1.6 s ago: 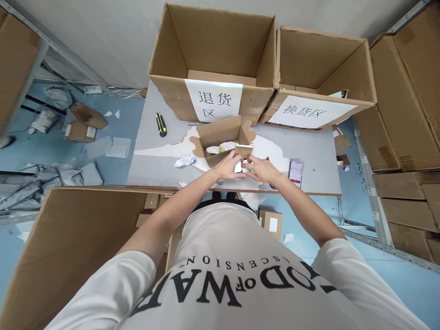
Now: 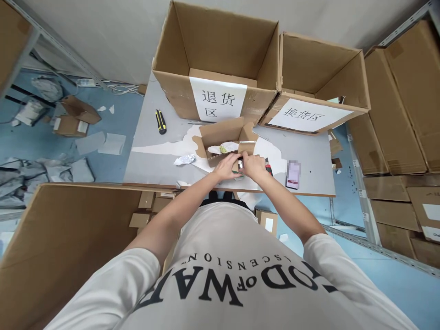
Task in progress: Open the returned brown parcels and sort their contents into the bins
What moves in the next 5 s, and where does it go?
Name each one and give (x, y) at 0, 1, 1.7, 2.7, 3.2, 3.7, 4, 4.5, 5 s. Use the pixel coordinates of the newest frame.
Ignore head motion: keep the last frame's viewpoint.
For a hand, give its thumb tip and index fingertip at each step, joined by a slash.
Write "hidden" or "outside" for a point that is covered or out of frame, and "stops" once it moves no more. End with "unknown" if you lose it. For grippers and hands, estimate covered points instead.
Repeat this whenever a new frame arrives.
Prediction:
green and white product box: (243, 159) (244, 166) (246, 176) hidden hidden hidden hidden (242, 166) (241, 171)
cream thermos bottle: hidden (255, 155) (261, 142) (260, 143) (263, 144) (261, 145) (258, 144) (284, 144) (265, 158)
left hand: (241, 175)/(242, 157) (244, 175)/(242, 155) (240, 170)/(235, 148) (239, 170)/(239, 160) (240, 171)/(245, 162) (229, 163)/(247, 164) (225, 161)/(250, 166) (244, 174)/(235, 158) (243, 157)/(245, 154)
right hand: (241, 170)/(244, 158) (259, 157)/(258, 146) (301, 111)/(279, 98) (299, 122)/(278, 106) (286, 121)/(275, 107) (292, 124)/(275, 106) (281, 122)/(271, 108) (297, 136)/(303, 116) (273, 160)/(280, 141)

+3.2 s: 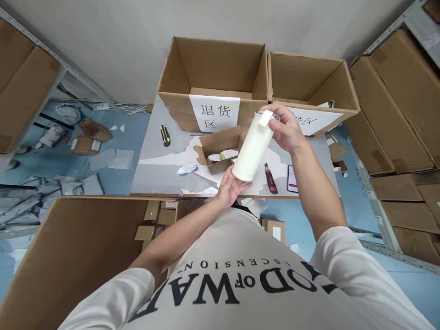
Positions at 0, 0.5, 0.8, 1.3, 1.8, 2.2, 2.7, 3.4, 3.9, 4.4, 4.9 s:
green and white product box: hidden hidden hidden (240, 170) (239, 175) (240, 175) (242, 173) (249, 173) (248, 172) stops
cream thermos bottle: (254, 147) (252, 147) (251, 147) (273, 146) (258, 160) (251, 167) (246, 175) hidden hidden hidden hidden
left hand: (235, 173)/(240, 166) (226, 167)/(243, 168) (222, 165)/(247, 169) (241, 177)/(232, 163) (240, 162)/(242, 159) (240, 159)/(244, 158) (238, 158)/(241, 159) (246, 185)/(246, 172) (248, 181)/(248, 167) (246, 180)/(246, 172) (242, 177)/(241, 174)
right hand: (270, 125)/(261, 113) (274, 126)/(261, 112) (266, 126)/(258, 115) (283, 137)/(287, 119) (266, 161)/(271, 143) (251, 174)/(254, 159) (245, 183)/(248, 171) (249, 177)/(249, 169) (254, 168)/(260, 156) (251, 166)/(248, 158) (251, 172)/(247, 171)

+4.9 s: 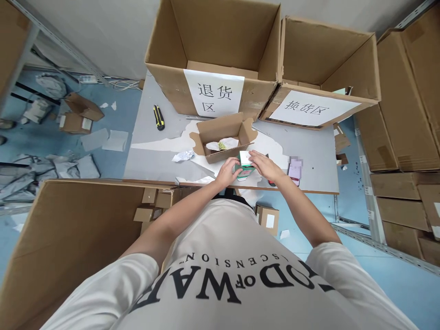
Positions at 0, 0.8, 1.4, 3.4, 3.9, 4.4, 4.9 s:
open brown cardboard parcel with white label: (223, 138) (223, 138) (223, 138) (223, 138) (223, 138) (223, 147) (229, 149)
green and white product box: (245, 163) (245, 166) (245, 168) (312, 85) stops
left hand: (242, 169)/(240, 166) (234, 172)/(235, 169) (217, 182)/(218, 180) (204, 194)/(205, 190) (192, 164)/(178, 153) unknown
right hand: (251, 165)/(247, 163) (249, 173)/(247, 166) (245, 175)/(245, 168) (303, 90)/(315, 89) (290, 125)/(293, 117) (238, 156)/(240, 152) (243, 163)/(249, 164)

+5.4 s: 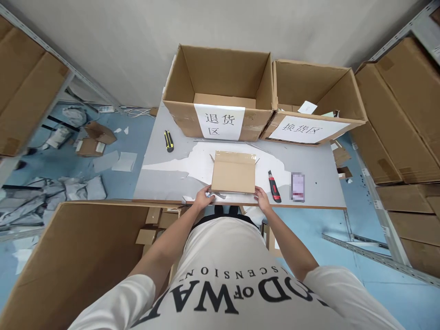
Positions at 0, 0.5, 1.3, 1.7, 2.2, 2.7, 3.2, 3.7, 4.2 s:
red and black utility knife: (274, 187) (274, 187) (274, 187) (274, 187) (274, 187) (266, 157) (228, 156) (266, 163) (288, 168)
crumpled white paper: hidden hidden (205, 181) (207, 178) (209, 175) (211, 172) (211, 173) (214, 173) hidden
left hand: (214, 196)/(212, 185) (215, 193)/(215, 189) (216, 179)/(210, 171) (218, 183)/(211, 177) (221, 166)/(214, 167) stops
right hand: (255, 190)/(253, 187) (249, 194)/(249, 187) (255, 184)/(257, 177) (248, 188)/(253, 181) (252, 172)/(255, 170) (266, 167)/(265, 156) (233, 161)/(222, 157) (269, 166)/(258, 164) (289, 172)/(289, 164)

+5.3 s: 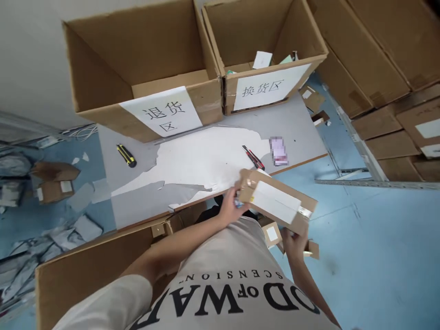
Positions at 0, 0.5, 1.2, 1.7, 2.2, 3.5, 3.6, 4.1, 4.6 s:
open brown cardboard parcel with white label: (277, 202) (299, 233) hidden hidden hidden hidden hidden hidden hidden
left hand: (249, 205)/(242, 189) (290, 234)/(285, 211) (256, 199)/(249, 178) (168, 219)/(147, 211) (151, 307)/(135, 312) (158, 315)/(157, 319) (166, 299)/(167, 302) (187, 250)/(185, 253) (192, 242)/(190, 244)

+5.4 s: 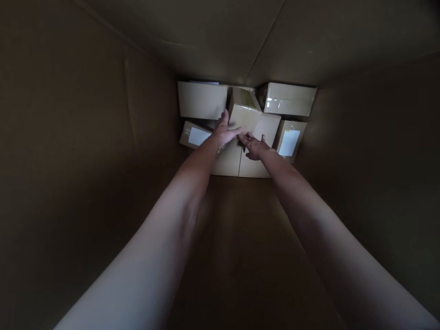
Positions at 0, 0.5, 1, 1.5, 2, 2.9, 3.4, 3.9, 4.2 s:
taped brown cardboard parcel: (244, 111) (245, 117) (250, 131) hidden hidden outside outside outside outside
left hand: (242, 130)/(228, 112) (241, 137)/(235, 122) (243, 180)/(228, 166) unknown
right hand: (243, 154)/(237, 136) (248, 138)/(254, 122) (266, 179)/(269, 171) unknown

